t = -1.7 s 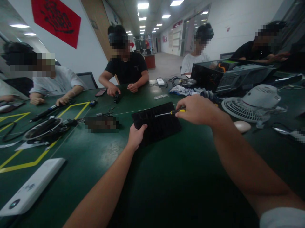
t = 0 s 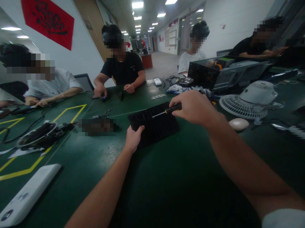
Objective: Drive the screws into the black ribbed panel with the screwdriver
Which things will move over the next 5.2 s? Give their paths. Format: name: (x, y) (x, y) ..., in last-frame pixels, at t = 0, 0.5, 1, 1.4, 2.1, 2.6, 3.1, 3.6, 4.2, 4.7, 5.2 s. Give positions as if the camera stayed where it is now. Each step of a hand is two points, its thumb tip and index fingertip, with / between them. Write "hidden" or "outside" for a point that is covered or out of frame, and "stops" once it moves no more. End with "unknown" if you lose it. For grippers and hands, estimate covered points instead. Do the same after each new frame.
right hand: (175, 111)/(170, 107) (176, 108)/(168, 107) (176, 113)/(175, 111) (177, 109)/(177, 108) (173, 110)/(171, 108) (173, 110)/(169, 108) (174, 109)/(170, 107) (172, 110)/(167, 109) (173, 111)/(169, 108) (172, 111)/(176, 112) (177, 109)/(172, 106)

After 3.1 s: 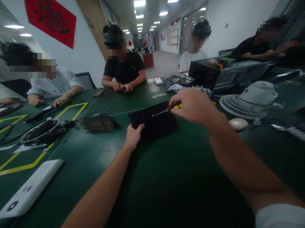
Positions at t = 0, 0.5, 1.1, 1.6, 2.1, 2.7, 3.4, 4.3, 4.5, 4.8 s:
right hand: (173, 108)/(169, 106) (171, 108)/(166, 107) (173, 109)/(169, 107) (171, 110)/(175, 110) (177, 108)/(171, 104) (174, 109)/(169, 106) (173, 111)/(175, 110) (176, 110)/(174, 106) stops

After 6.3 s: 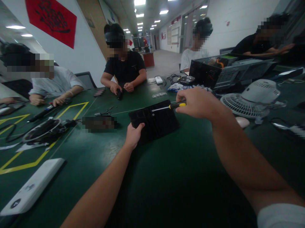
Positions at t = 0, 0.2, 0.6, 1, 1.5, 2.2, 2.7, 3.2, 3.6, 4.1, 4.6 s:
yellow and black screwdriver: (173, 106) (173, 107) (172, 106) (172, 106) (171, 106) (170, 106) (171, 107) (176, 96) (191, 108) (193, 110) (194, 109)
right hand: (179, 109)/(178, 105) (177, 108)/(176, 105) (176, 108)/(173, 104) (176, 108)/(172, 103) (176, 107)/(171, 103) (175, 107)/(170, 104) (173, 108)/(174, 106) (176, 104)/(180, 100) (185, 109)/(190, 113) (189, 111)/(189, 115) (191, 113)/(190, 113)

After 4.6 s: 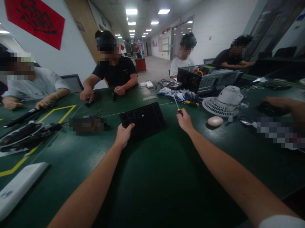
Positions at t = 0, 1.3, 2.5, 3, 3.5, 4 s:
yellow and black screwdriver: (180, 111) (177, 110) (160, 112) (161, 113) (160, 112) (156, 111)
right hand: (177, 114)/(177, 114) (174, 113)/(177, 110) (163, 113)/(162, 111) (161, 114)/(161, 112) (161, 114)/(161, 110) (162, 111)/(157, 110)

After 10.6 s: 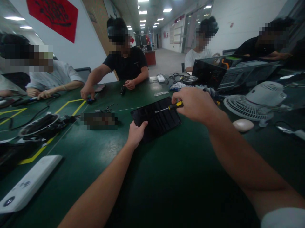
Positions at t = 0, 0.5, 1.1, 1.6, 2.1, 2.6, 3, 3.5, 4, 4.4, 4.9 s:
right hand: (180, 107)/(174, 105) (180, 107)/(174, 105) (177, 104)/(180, 106) (176, 103)/(178, 103) (174, 105)/(176, 104) (173, 106)/(171, 105) (177, 108)/(170, 106) (174, 106)/(172, 105) (176, 112)/(174, 107) (180, 107)/(176, 103) (177, 108)/(174, 104)

